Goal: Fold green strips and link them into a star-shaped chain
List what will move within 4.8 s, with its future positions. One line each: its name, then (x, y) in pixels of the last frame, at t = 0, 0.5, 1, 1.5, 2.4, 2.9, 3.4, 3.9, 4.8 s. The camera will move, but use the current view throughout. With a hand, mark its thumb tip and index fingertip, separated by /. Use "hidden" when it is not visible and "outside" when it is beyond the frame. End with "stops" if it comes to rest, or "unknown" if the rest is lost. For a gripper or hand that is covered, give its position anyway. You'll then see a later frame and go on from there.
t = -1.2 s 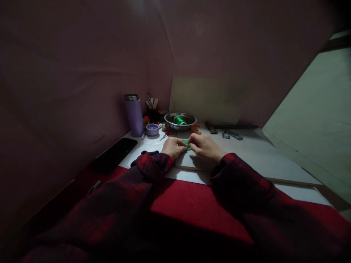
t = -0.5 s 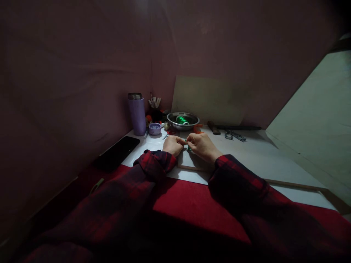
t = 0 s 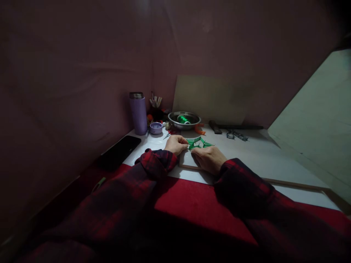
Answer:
left hand: (187, 147)/(188, 145) (191, 149)/(190, 146) (191, 148)/(189, 145) (190, 147)/(190, 145) (185, 143)/(190, 143) (182, 145)/(192, 142) (192, 145)/(197, 146) stops
right hand: (196, 154)/(195, 157) (195, 154)/(193, 155) (197, 154)/(193, 154) (196, 154)/(193, 154) (198, 155)/(194, 156) (206, 148)/(203, 150) (205, 144)/(204, 146) (204, 142)/(202, 145) (203, 145)/(201, 147)

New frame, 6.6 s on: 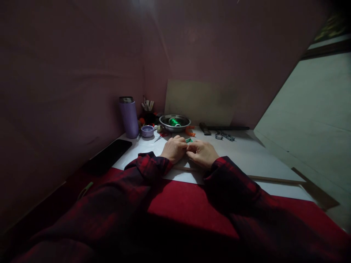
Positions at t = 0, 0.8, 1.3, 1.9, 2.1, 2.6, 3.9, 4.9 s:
left hand: (187, 147)/(187, 152) (188, 148)/(190, 150) (188, 148)/(190, 150) (190, 149)/(190, 149) (189, 149)/(190, 150) (190, 149)/(191, 150) (191, 152)/(195, 153) (191, 153)/(195, 154)
right hand: (189, 152)/(188, 154) (205, 145)/(203, 147) (199, 146)/(205, 150) (199, 151)/(201, 152) (198, 151)/(199, 152) (200, 156)/(199, 156) (199, 155)/(199, 155) (195, 153)/(205, 154)

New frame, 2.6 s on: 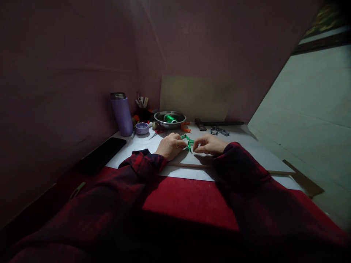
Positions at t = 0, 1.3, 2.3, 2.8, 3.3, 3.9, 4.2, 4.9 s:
left hand: (185, 146)/(186, 146) (186, 149)/(190, 149) (186, 149)/(190, 150) (186, 149)/(191, 150) (186, 149)/(190, 151) (185, 150)/(189, 152) (185, 153)/(190, 153) (186, 154)/(191, 154)

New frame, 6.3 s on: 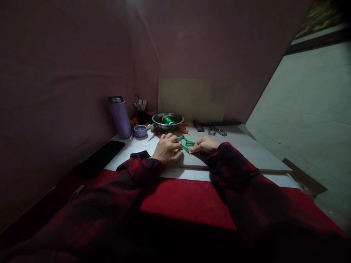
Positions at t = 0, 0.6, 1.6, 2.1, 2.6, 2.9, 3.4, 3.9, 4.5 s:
left hand: (181, 151)/(183, 151) (168, 143)/(170, 141) (176, 149)/(171, 146) (176, 148)/(170, 146) (176, 149)/(170, 146) (169, 142)/(168, 140) (168, 140)/(169, 139) stops

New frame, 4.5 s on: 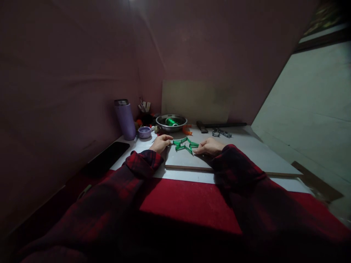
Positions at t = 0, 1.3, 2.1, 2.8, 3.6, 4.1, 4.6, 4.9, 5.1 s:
left hand: (172, 143)/(173, 139) (167, 145)/(177, 141) (169, 145)/(178, 143) (172, 144)/(179, 145) (172, 143)/(181, 142) (181, 149)/(189, 150) (180, 148)/(188, 146) (180, 147)/(189, 147) (182, 148)/(191, 147)
right hand: (192, 152)/(200, 152) (192, 152)/(201, 153) (191, 152)/(200, 153) (191, 152)/(200, 153) (192, 151)/(200, 152) (193, 147)/(198, 149) (194, 142)/(193, 144) (193, 140)/(192, 142) (191, 140)/(191, 141)

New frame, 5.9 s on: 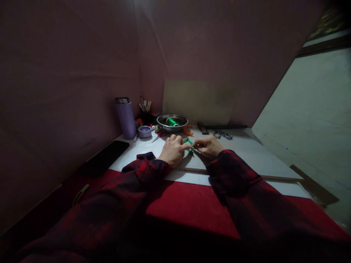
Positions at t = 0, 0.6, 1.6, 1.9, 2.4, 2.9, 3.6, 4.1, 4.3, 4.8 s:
left hand: (184, 149)/(192, 148) (185, 148)/(191, 148) (184, 147)/(191, 145) (193, 150)/(197, 148) (195, 145)/(195, 148) (194, 147)/(196, 150) (195, 149)/(196, 150) (196, 148)/(197, 149) (197, 149)/(198, 149) (195, 149)/(200, 147)
right hand: (196, 147)/(193, 149) (197, 148)/(191, 147) (199, 146)/(198, 148) (201, 145)/(200, 147) (202, 146)/(202, 149) (203, 147)/(203, 150) (203, 144)/(202, 147) (198, 140)/(198, 142) (200, 143)/(199, 146) (202, 145)/(204, 147)

